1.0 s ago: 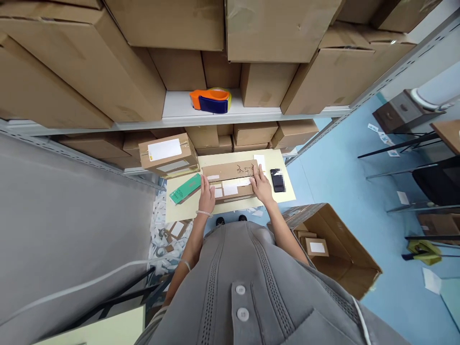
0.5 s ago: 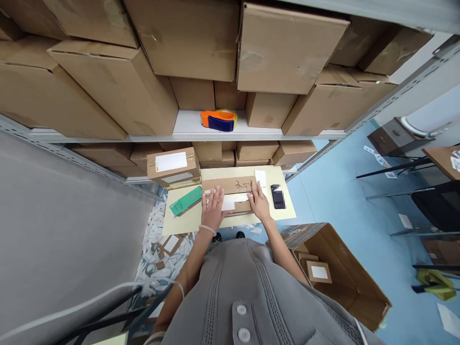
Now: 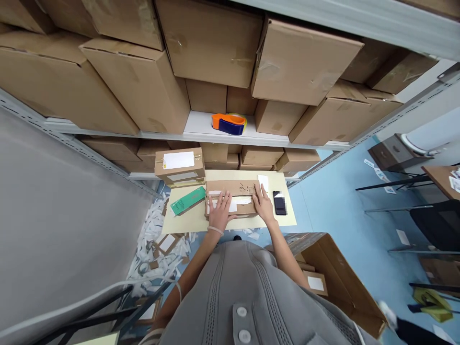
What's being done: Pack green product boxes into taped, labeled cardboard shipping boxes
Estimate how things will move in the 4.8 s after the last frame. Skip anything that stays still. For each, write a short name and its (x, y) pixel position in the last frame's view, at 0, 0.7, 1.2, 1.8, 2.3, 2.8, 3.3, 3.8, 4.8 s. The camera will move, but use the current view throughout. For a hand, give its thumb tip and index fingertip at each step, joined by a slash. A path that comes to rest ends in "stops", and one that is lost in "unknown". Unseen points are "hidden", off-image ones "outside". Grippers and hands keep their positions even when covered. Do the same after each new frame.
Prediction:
orange and blue tape dispenser: (229, 124) (226, 124) (241, 140) (261, 190) (257, 189) (254, 193) (253, 193) (249, 192) (243, 195)
right hand: (255, 195)/(256, 184) (231, 129)/(233, 121) (248, 140)/(247, 146) (267, 175)/(277, 187) (263, 175)/(271, 188) (260, 177)/(263, 191) (259, 177)/(264, 192) (256, 178)/(260, 191) (248, 181)/(254, 190)

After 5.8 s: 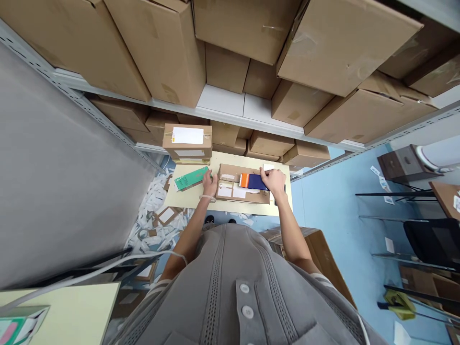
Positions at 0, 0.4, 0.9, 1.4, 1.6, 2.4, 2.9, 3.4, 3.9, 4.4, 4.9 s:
orange and blue tape dispenser: (253, 181) (252, 181) (252, 186) (269, 186) (293, 189) (280, 189) (283, 193) (293, 184) (249, 109) (238, 103) (241, 105)
right hand: (260, 168)/(263, 178) (260, 168)/(263, 179) (258, 173)/(262, 182) (276, 175)/(280, 186) (301, 179)/(303, 189) (281, 180)/(285, 185) (283, 185)/(288, 187) (302, 172)/(302, 182) (251, 115)/(256, 114) (243, 109)/(247, 103) (273, 186)/(276, 187)

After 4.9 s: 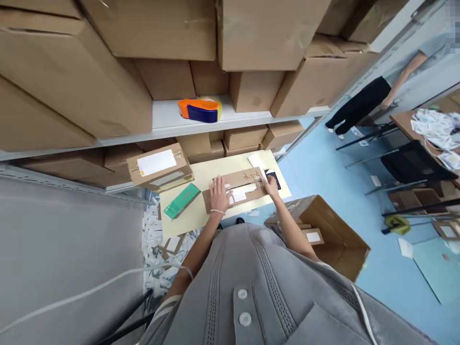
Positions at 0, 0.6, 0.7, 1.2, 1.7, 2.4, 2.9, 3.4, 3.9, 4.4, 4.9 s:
brown cardboard shipping box with handwriting and white labels: (236, 189) (238, 189) (239, 189) (239, 189) (241, 186) (236, 192) (225, 195) (227, 192) (231, 196) (229, 193) (233, 201)
left hand: (232, 191)/(222, 179) (229, 193)/(218, 188) (228, 193)/(218, 189) (226, 193)/(218, 189) (222, 189)/(218, 188) (210, 195)/(208, 196) (176, 207)/(193, 206) (198, 210)/(197, 205) (211, 220)/(207, 205) (209, 213)/(205, 208) (211, 211)/(203, 207)
right hand: (263, 177)/(266, 175) (255, 185)/(260, 183) (255, 186)/(260, 183) (257, 186)/(259, 182) (267, 181)/(262, 182) (266, 180)/(267, 185) (263, 188)/(260, 194) (263, 189)/(260, 192) (260, 197)/(257, 196) (258, 192)/(258, 192) (260, 191)/(257, 189)

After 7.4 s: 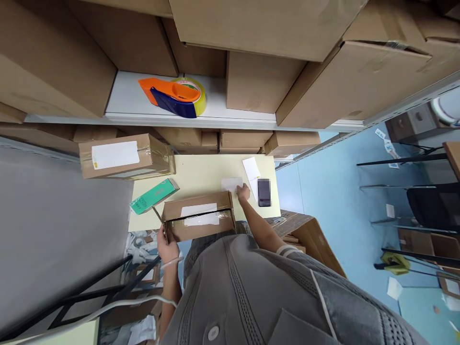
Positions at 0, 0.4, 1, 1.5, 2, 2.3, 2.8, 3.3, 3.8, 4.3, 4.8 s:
brown cardboard shipping box with handwriting and white labels: (199, 216) (200, 214) (204, 207) (196, 206) (200, 202) (199, 204) (199, 200) (203, 197) (203, 202) (205, 202) (199, 213)
long white paper slip: (232, 184) (248, 169) stops
left hand: (169, 230)/(167, 223) (170, 229)/(167, 222) (165, 217)/(166, 220) (166, 216)/(163, 202) (190, 213)/(199, 206) (190, 225)/(200, 220) (192, 226)/(195, 223) (191, 223)/(195, 215) (191, 221)/(194, 216) (191, 223)/(194, 218) (186, 237)/(187, 232)
right hand: (239, 187)/(241, 186) (249, 176)/(248, 176) (237, 205)/(238, 196) (238, 203)/(244, 192) (210, 212)/(211, 199) (206, 217)/(210, 209) (219, 190)/(219, 172) (222, 186)/(220, 171) (228, 206)/(229, 192) (225, 220)/(232, 213) (223, 236)/(228, 235)

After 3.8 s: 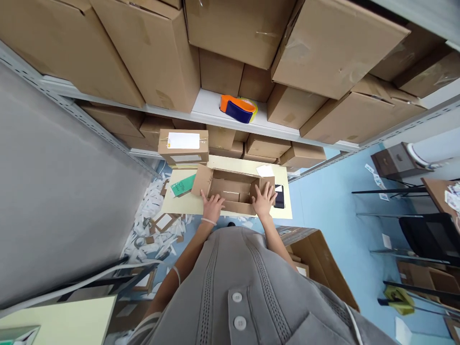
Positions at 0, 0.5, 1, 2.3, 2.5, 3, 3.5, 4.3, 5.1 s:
brown cardboard shipping box with handwriting and white labels: (234, 191) (234, 192) (231, 198) outside outside outside outside outside outside
left hand: (224, 205)/(226, 202) (223, 207)/(225, 204) (221, 215)/(222, 212) outside outside outside outside outside outside
right hand: (254, 197)/(256, 185) (249, 210)/(255, 206) (251, 219)/(253, 222) outside/(163, 328) outside outside outside outside outside

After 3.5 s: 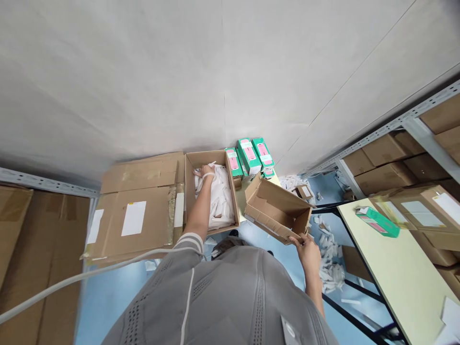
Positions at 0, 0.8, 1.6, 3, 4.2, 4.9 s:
handful of white paper packing strips: (208, 169) (279, 206) (273, 217) hidden hidden hidden
handful of white paper packing strips: hidden hidden (212, 184) (283, 213) (266, 212) (265, 211)
left hand: (213, 165)/(212, 169) (274, 209)/(278, 207) (227, 194)/(215, 182) (266, 208)/(273, 211) unknown

